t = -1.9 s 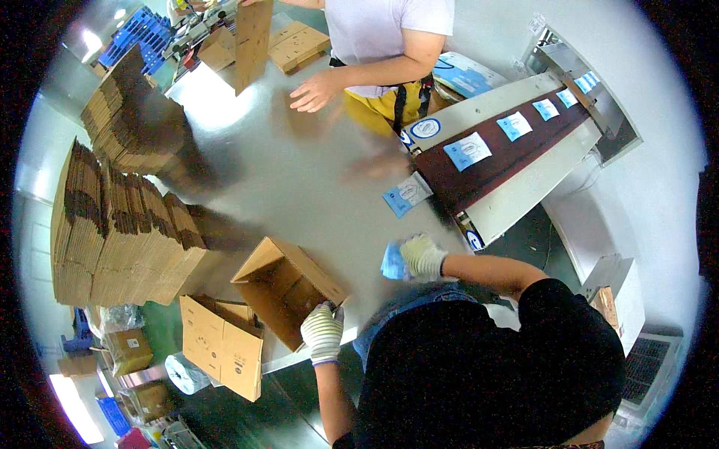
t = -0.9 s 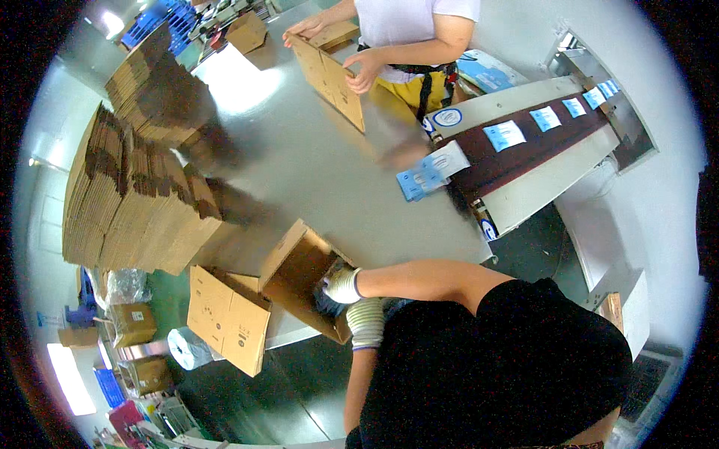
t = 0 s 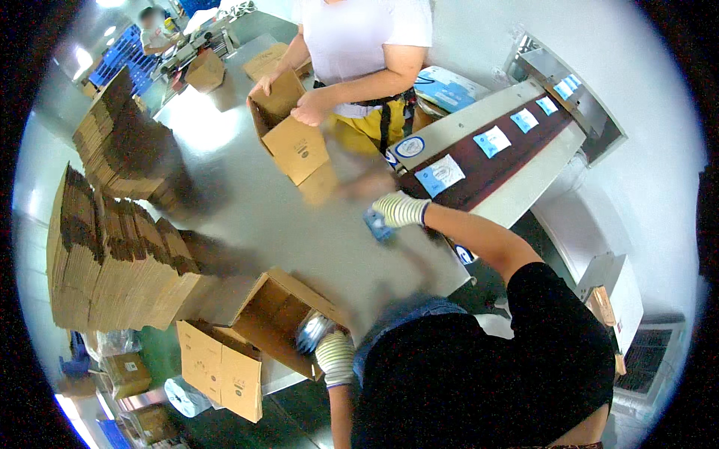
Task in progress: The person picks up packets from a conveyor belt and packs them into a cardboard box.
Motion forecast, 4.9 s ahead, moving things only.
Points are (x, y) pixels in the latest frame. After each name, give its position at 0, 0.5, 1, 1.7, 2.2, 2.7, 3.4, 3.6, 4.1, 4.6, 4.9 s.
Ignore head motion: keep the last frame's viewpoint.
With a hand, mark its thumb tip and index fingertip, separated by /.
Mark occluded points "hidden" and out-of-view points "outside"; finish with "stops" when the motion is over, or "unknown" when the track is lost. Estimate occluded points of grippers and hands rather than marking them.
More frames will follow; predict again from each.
brown cardboard box: (290, 322) (285, 322) (285, 321) (296, 321) (288, 323) (288, 316) (282, 312) (279, 312) (267, 325) (281, 353) (350, 307)
bunch of blue-white packets: (381, 222) (388, 221) (387, 285) (297, 323) stops
bunch of blue-white packets: hidden hidden (393, 211) (393, 211) (393, 211) (393, 211) (391, 218) (389, 225) (403, 299) (248, 191) (296, 287)
left hand: (346, 334)/(338, 338) (347, 336)/(342, 338) (342, 333)/(340, 332) (360, 327)/(355, 324) (359, 334)/(344, 332) (349, 335)/(338, 330) (347, 340)/(335, 334) (345, 335)/(336, 336) (355, 344)/(343, 343) (390, 343)/(381, 334) (448, 323)/(437, 325)
right hand: (379, 226)/(375, 214) (390, 217)/(391, 210) (393, 293)/(391, 276) (303, 319)/(289, 308) (338, 326)/(319, 302) (413, 238)/(415, 223) (399, 204)/(390, 194) (394, 223)/(393, 215) (407, 303)/(395, 291) (266, 230)/(204, 188) (289, 280)/(264, 260)

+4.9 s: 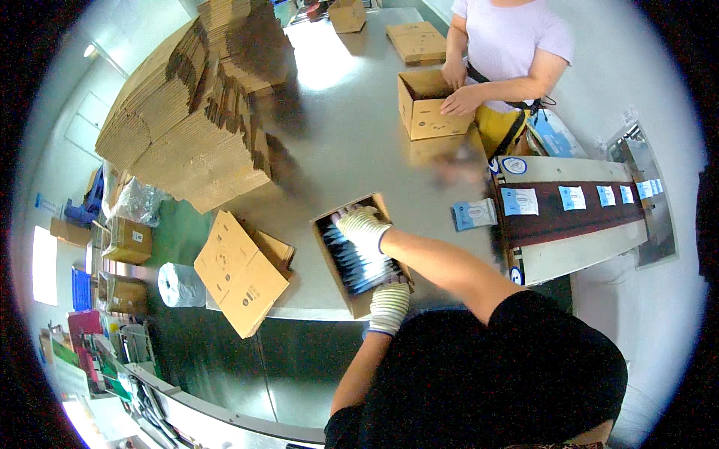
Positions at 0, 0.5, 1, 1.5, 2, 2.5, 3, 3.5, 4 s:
brown cardboard box: (361, 254) (400, 241) (367, 48) outside stops
brown cardboard box: (239, 273) (239, 273) (247, 273) (287, 259) (512, 255) (578, 294) (572, 303) (530, 293) (503, 281)
bunch of blue-white packets: (346, 233) (393, 213) (393, 213) hidden hidden hidden hidden hidden hidden
left hand: (404, 290)/(400, 288) (326, 306)/(315, 292) (304, 304)/(290, 278) (332, 299)/(324, 276) (470, 387)/(450, 369) (511, 343)/(505, 338) (513, 371)/(482, 358) (507, 310)/(493, 310) (486, 287)/(472, 296)
right hand: (345, 229)/(337, 214) (408, 310)/(407, 300) (372, 82)/(372, 77) (487, 265)/(481, 251) (528, 201)/(528, 182) (592, 214)/(582, 193) (578, 271)/(564, 218) (529, 273)/(521, 236) (564, 234)/(560, 209)

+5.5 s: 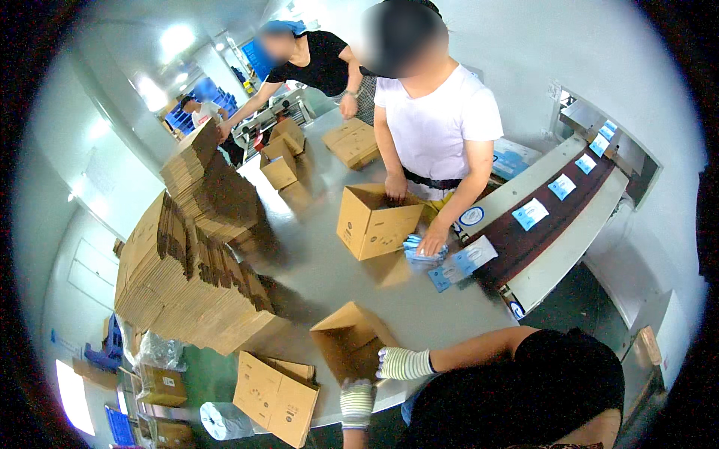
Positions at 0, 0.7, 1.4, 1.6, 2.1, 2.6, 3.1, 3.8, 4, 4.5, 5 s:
right hand: (387, 373)/(386, 370) (390, 370)/(389, 366) (388, 370)/(390, 367) (388, 370)/(389, 368) (388, 371)/(389, 368) (388, 371)/(391, 368) (389, 370)/(390, 367) (388, 371)/(390, 369) (385, 375)/(386, 372) (420, 310)/(421, 303) (460, 277)/(451, 267)

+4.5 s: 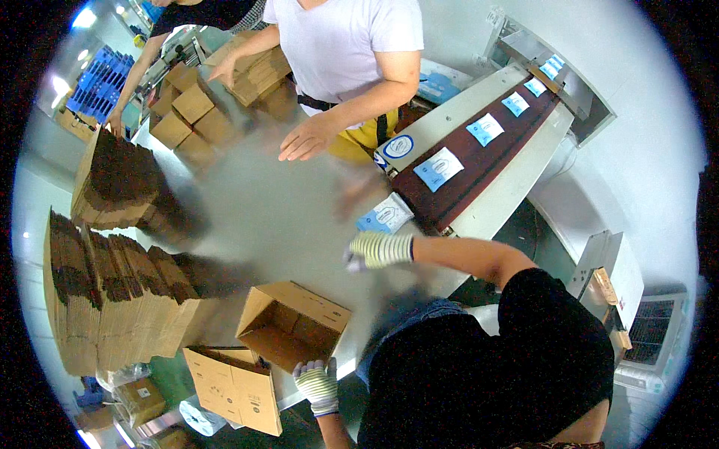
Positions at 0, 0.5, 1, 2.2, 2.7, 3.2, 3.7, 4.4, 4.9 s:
bunch of blue-white packets: (384, 217) (382, 225) (388, 293) (321, 329) (321, 329) (321, 329) (321, 329) (325, 337) (321, 337)
bunch of blue-white packets: hidden hidden (387, 223) (387, 223) (387, 223) (383, 221) (390, 241) (285, 338) (299, 326)
left hand: (331, 360)/(323, 368) (333, 357)/(324, 363) (336, 348)/(328, 356) (341, 353)/(337, 356) (340, 355)/(332, 353) (339, 354)/(333, 354) (339, 351)/(333, 352) (349, 349)/(345, 348) (348, 352)/(343, 351)
right hand: (351, 270)/(350, 260) (389, 218)/(375, 207) (403, 302)/(389, 278) (358, 341)/(336, 326) (358, 278)/(343, 261) (385, 200)/(378, 192) (393, 241)/(388, 229) (307, 342)/(289, 338) (334, 347)/(306, 335)

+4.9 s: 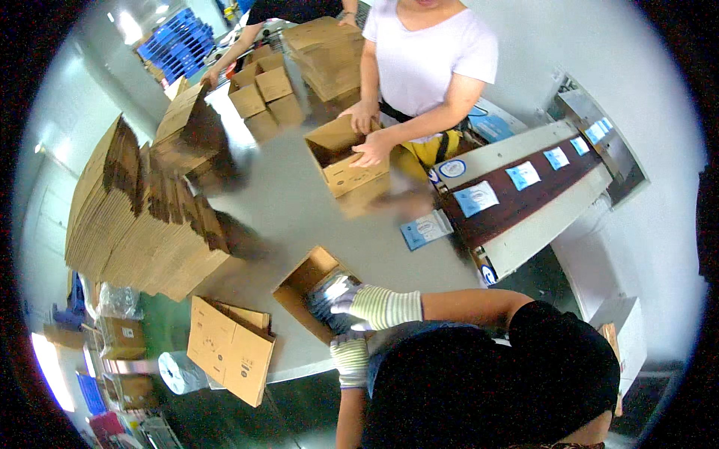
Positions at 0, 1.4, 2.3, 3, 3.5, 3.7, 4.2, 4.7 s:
brown cardboard box: (319, 294) (321, 297) (323, 295) (320, 294) (279, 221) (247, 110) stops
brown cardboard box: (230, 350) (230, 350) (230, 350) (230, 350) (230, 350) (229, 346) (224, 336) (248, 335)
bunch of blue-white packets: (426, 229) (428, 228) (385, 277) (311, 286) (311, 286) (311, 286) hidden hidden
left hand: (363, 339)/(359, 337) (357, 338)/(353, 337) (362, 335)/(360, 333) (356, 342)/(344, 327) (302, 365)/(284, 356) (286, 365)/(269, 353) (278, 341)/(265, 328) (269, 350)/(259, 338)
right hand: (356, 325)/(334, 307) (433, 217)/(426, 209) (402, 293)/(394, 265) (361, 340)/(356, 322) (296, 248)/(293, 239) (244, 220)/(239, 205) (382, 316)/(381, 307) (394, 300)/(388, 286)

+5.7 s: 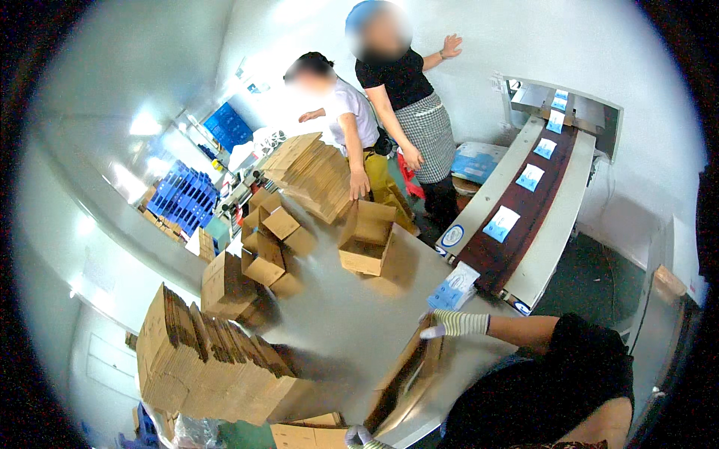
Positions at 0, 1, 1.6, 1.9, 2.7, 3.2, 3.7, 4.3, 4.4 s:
brown cardboard box: (402, 376) (461, 355) (487, 329) (502, 321) (497, 302) (499, 297) stops
left hand: (363, 427)/(361, 427) (466, 360)/(457, 357) (481, 383)/(461, 383) (509, 365)/(503, 363) (533, 321)/(528, 322) (534, 313)/(530, 314) stops
right hand: (422, 341)/(422, 328) (472, 311)/(462, 300) (523, 316)/(508, 311) (531, 303)/(521, 300) (559, 273)/(549, 269) stops

